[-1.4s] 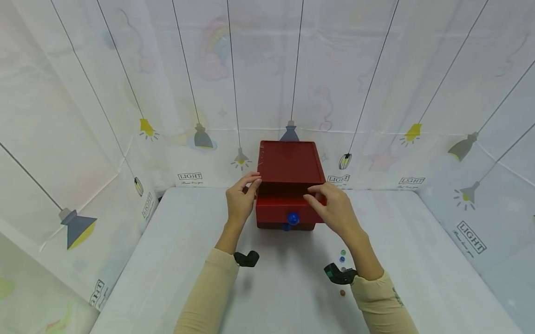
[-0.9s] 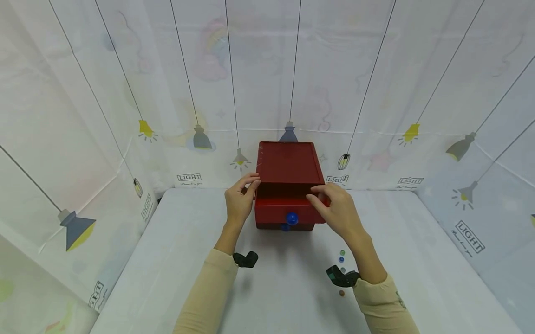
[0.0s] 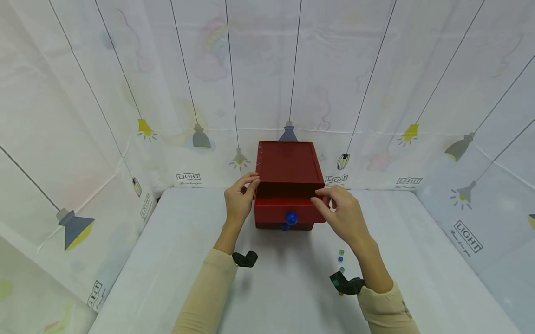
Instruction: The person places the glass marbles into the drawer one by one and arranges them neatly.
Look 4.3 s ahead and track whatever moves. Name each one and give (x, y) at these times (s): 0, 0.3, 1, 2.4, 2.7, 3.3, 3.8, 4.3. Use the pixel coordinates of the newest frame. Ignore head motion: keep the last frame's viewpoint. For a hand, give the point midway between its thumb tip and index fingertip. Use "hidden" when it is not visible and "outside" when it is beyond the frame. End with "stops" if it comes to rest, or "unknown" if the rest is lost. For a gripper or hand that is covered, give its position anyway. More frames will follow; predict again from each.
right hand: (320, 196) (322, 200) (326, 207) (333, 222) (333, 225) (334, 231) (337, 238) (342, 243)

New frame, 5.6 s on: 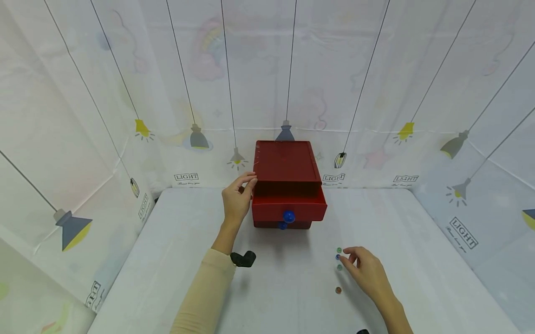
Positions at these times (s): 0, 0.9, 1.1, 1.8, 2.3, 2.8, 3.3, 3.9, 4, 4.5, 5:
pale green glass marble: (339, 268) (339, 268) (339, 268) (339, 266) (340, 263) (341, 260) (342, 256) (344, 253) (344, 252) (345, 246) (346, 243)
right hand: (347, 254) (346, 260) (346, 262) (344, 265) (345, 263) (345, 259) (347, 256) (348, 254) (348, 253) (350, 247) (351, 243)

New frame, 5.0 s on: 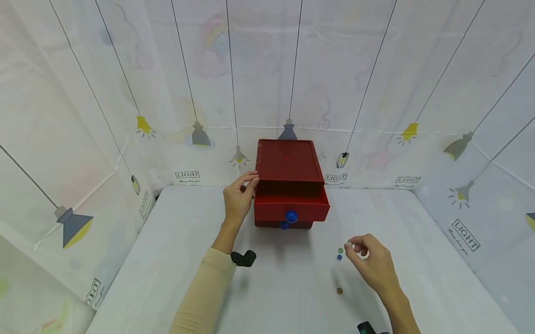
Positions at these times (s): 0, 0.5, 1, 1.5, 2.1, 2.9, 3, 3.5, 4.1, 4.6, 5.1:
pale green glass marble: (349, 244) (348, 239) (348, 234) (344, 226) (332, 210) (320, 193) (318, 192) hidden hidden hidden hidden
right hand: (353, 244) (353, 240) (352, 234) (348, 226) (339, 211) (326, 195) (324, 194) (321, 192) (323, 193) (329, 195) (337, 200)

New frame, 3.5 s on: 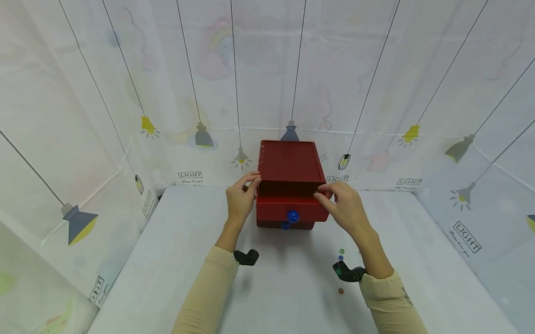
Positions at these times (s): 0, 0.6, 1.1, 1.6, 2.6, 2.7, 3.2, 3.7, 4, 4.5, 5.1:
right hand: (323, 192) (325, 194) (331, 195) (339, 200) (352, 214) (352, 216) (354, 224) (352, 232) (353, 237) (355, 248) (352, 260)

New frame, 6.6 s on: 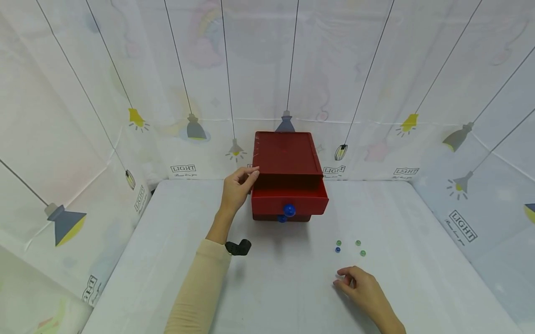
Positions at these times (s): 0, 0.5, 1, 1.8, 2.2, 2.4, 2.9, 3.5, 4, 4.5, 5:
amber glass marble: (338, 282) (338, 282) (338, 282) (344, 264) (346, 255) (346, 251) (344, 240) (339, 228) (333, 215) (325, 196) (317, 189)
right hand: (341, 276) (341, 280) (342, 280) (349, 263) (351, 255) (351, 252) (349, 241) (344, 229) (339, 216) (329, 198) (322, 191)

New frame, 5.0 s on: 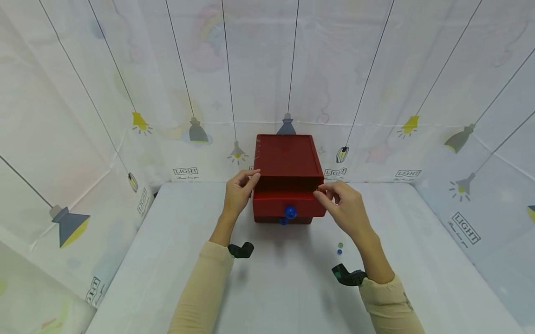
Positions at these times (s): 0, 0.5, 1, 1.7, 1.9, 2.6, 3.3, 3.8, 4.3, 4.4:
right hand: (323, 192) (320, 187) (322, 186) (336, 189) (341, 193) (356, 205) (371, 221) (374, 231) (371, 238) (370, 239)

